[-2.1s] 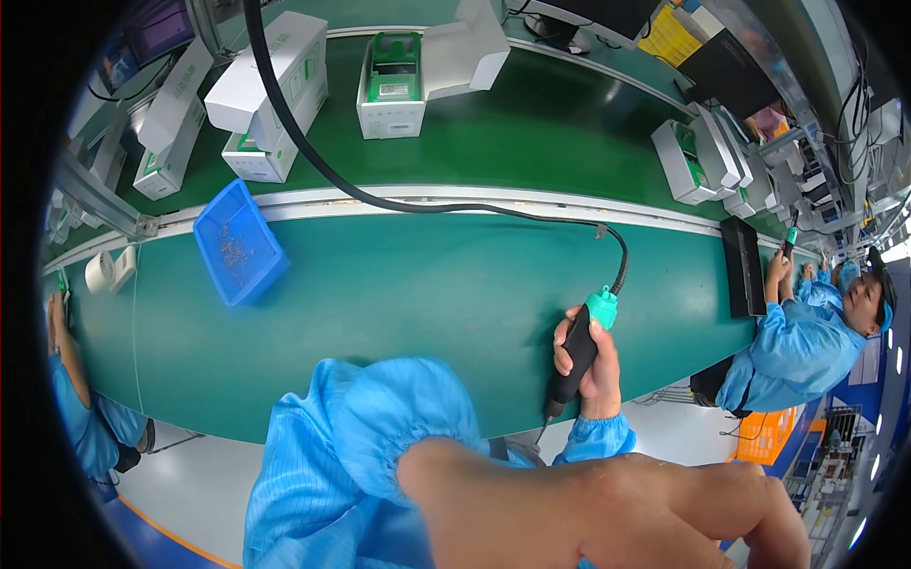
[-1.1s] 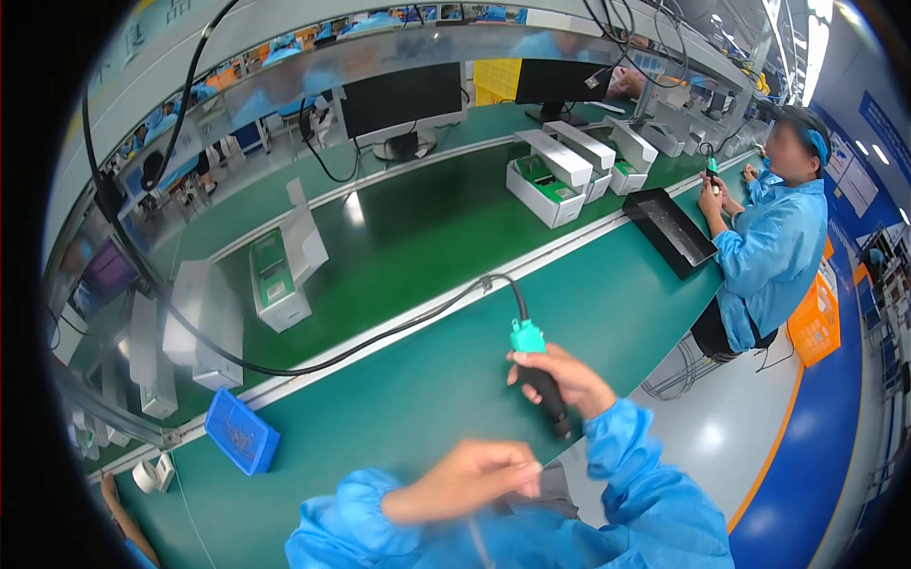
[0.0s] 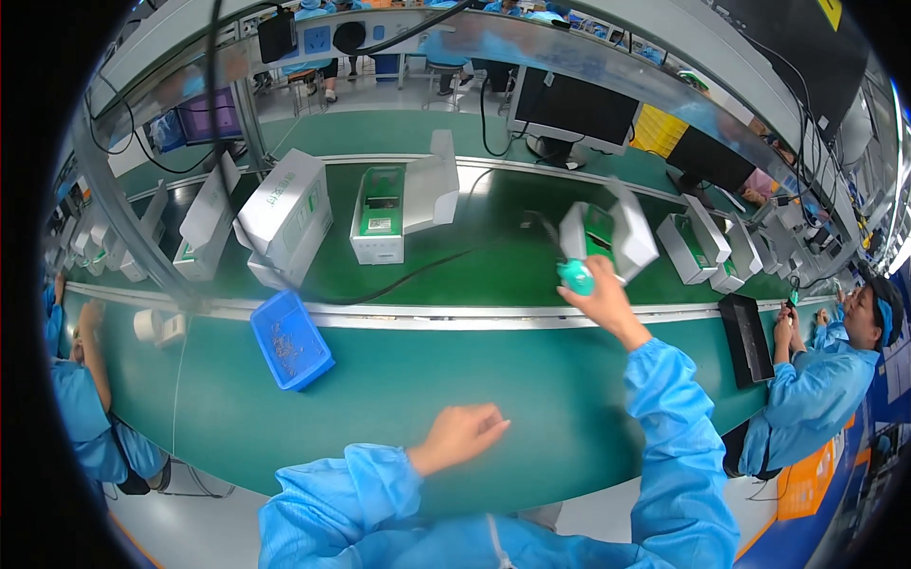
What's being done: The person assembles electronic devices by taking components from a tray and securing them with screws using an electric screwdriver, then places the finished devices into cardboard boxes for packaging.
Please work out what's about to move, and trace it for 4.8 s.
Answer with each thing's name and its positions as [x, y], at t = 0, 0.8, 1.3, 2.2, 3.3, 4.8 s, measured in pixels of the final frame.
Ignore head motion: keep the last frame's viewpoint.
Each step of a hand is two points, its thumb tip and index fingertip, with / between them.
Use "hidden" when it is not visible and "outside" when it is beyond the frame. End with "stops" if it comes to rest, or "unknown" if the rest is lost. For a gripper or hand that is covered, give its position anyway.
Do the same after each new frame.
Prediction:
teal and black electric screwdriver: [576, 277] [680, 274] [666, 267] [536, 473] [702, 465] [639, 326]
white box with green device: [596, 239] [424, 229] stops
white box with green device: [690, 248] [690, 248] [680, 240] [574, 398] [572, 408] [569, 410]
left hand: [504, 425]/[494, 426] [498, 431]/[487, 431] [485, 420]/[477, 422] [539, 465]/[552, 430] [553, 483]/[571, 454] [546, 485]/[570, 452]
right hand: [564, 292]/[580, 263] [662, 275]/[678, 266] [662, 280]/[674, 265] [523, 481]/[546, 458] [712, 458]/[709, 423] [624, 308]/[627, 292]

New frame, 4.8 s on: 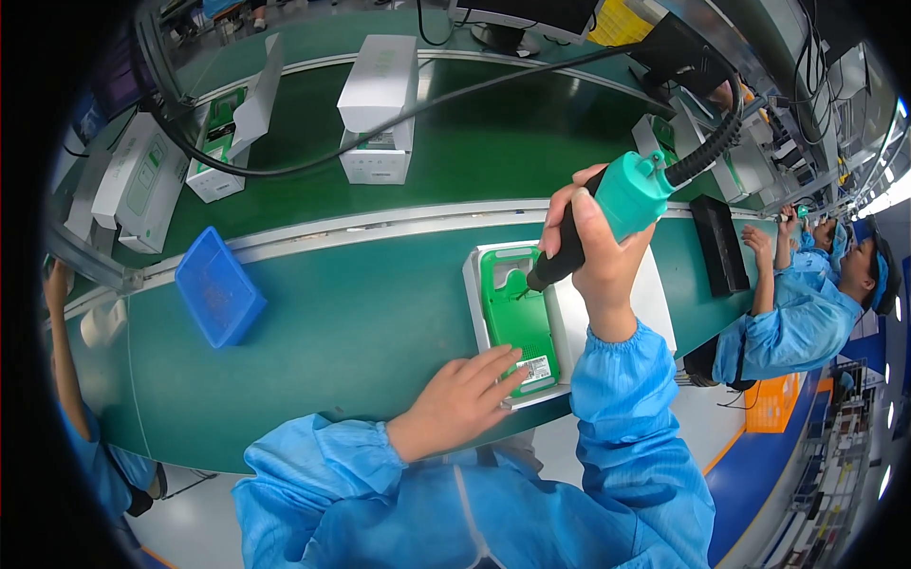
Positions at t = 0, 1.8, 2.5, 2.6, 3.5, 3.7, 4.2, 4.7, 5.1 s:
teal and black electric screwdriver: [598, 220] [646, 338] [587, 317] [581, 312] [584, 321] [617, 333] [608, 342] [571, 268] [544, 263]
white box with green device: [518, 323] [514, 324] [524, 328] [527, 330] [563, 321] [582, 315] [509, 125] [486, 103] [486, 103]
left hand: [502, 412]/[524, 372] [430, 344]/[424, 325] [514, 320]/[501, 309] [509, 302]/[491, 297] [547, 357]/[537, 344] [553, 406]/[544, 387] [452, 165]/[443, 153] [477, 251]/[462, 263] [498, 247]/[485, 250]
right hand: [577, 197]/[580, 177] [677, 306]/[653, 287] [583, 287]/[567, 275] [572, 279]/[559, 265] [565, 306]/[563, 276] [604, 322]/[604, 286] [600, 327]/[595, 303] [576, 229]/[550, 231] [551, 230]/[526, 232]

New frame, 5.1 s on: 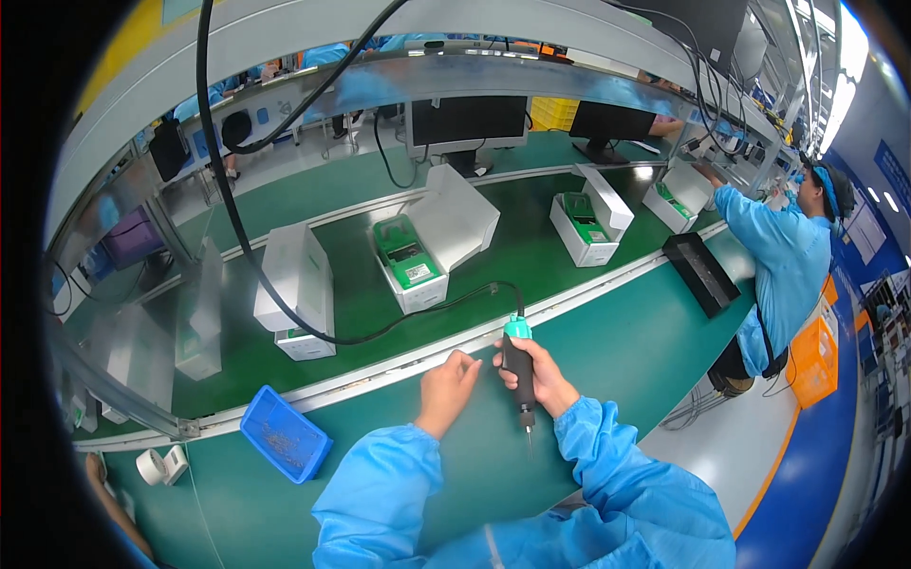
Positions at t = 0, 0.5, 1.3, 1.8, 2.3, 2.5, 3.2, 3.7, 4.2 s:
left hand: [476, 365]/[466, 370] [461, 377]/[460, 367] [461, 374]/[454, 368] [439, 337]/[475, 320] [489, 370]/[478, 343] [480, 379]/[471, 358] [490, 366]/[483, 357] [493, 366]/[487, 354] [497, 365]/[491, 353]

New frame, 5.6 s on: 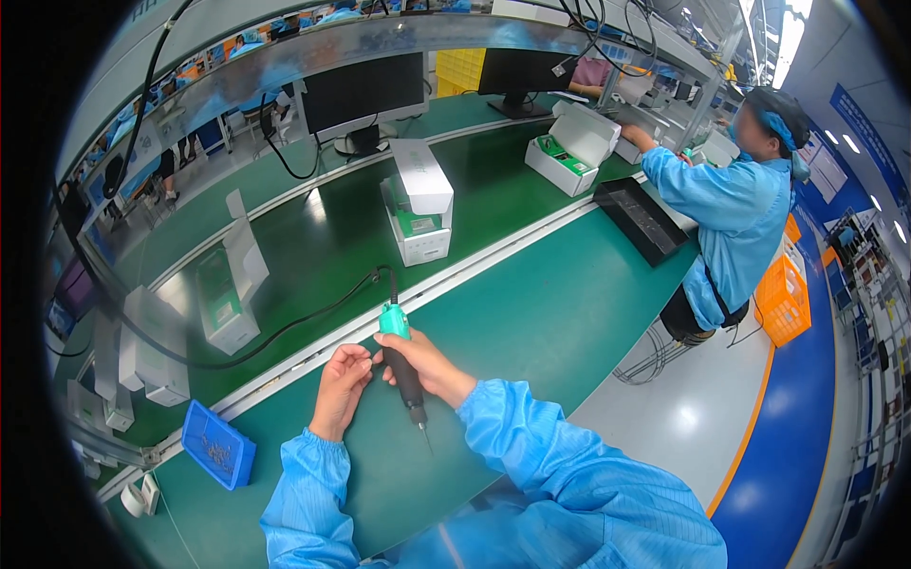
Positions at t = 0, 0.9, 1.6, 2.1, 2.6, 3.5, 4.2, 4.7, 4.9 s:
left hand: [366, 364]/[362, 353] [367, 361]/[362, 352] [366, 358]/[364, 352] [364, 354]/[365, 351] outside unknown
right hand: [377, 336]/[383, 340] [378, 339]/[382, 343] [378, 339]/[384, 342] [377, 338]/[383, 341] [380, 339]/[385, 342] [388, 340]/[393, 343] [387, 344]/[394, 347] [389, 353]/[392, 353] [395, 351]/[394, 352]

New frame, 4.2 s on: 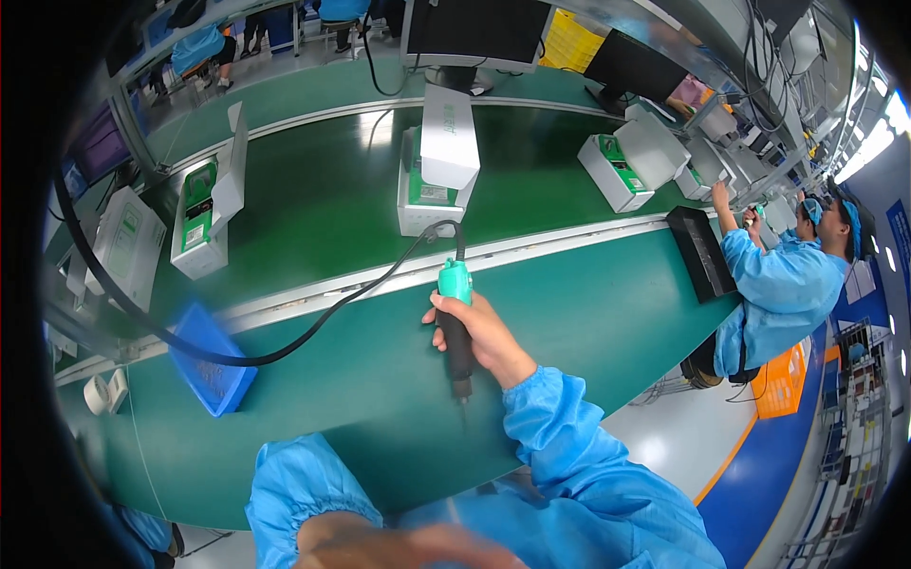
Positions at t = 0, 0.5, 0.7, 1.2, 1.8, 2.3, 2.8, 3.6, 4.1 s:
teal and black electric screwdriver: [455, 320] [459, 330] [464, 328] [608, 241] [613, 195] [575, 200] [616, 200] [641, 173] [625, 179]
white box with green device: [616, 171] [616, 171] [616, 171] [616, 171] [607, 164] [583, 167] [522, 169] stops
white box with green device: [697, 174] [697, 174] [697, 174] [697, 174] [697, 174] [697, 174] [697, 174] [644, 143] [629, 145]
right hand: [435, 298]/[437, 302] [437, 309]/[435, 307] [444, 308]/[437, 308] [600, 215]/[598, 208] [605, 207]/[619, 183] [564, 214]/[578, 190] [595, 192]/[613, 183] [636, 182]/[649, 171] [620, 191]/[632, 172]

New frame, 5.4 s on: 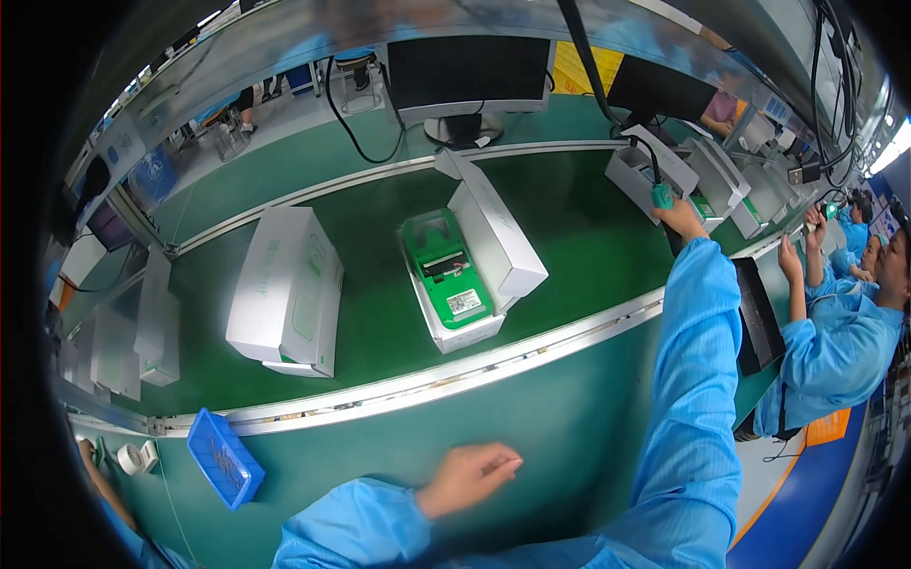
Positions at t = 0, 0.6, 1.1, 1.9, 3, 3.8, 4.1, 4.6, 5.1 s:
teal and black electric screwdriver: [665, 205] [659, 232] [584, 490] [576, 547] [680, 500] [696, 550] [625, 491] [604, 482] [601, 474]
white box with green device: [648, 176] [648, 219] [596, 462] [614, 525] [545, 538] [503, 537] stops
left hand: [517, 467]/[517, 461] [531, 446]/[531, 443] [516, 438]/[518, 424] [576, 443]/[580, 402] [546, 557]/[533, 538] [534, 556]/[545, 528] [532, 558]/[545, 529] unknown
right hand: [650, 212]/[659, 209] [653, 253]/[670, 238] [578, 501]/[599, 488] [569, 550]/[580, 533] [657, 494]/[667, 465] [714, 549]/[736, 483] [609, 467]/[632, 432] [575, 465]/[595, 427] [556, 461]/[572, 433]

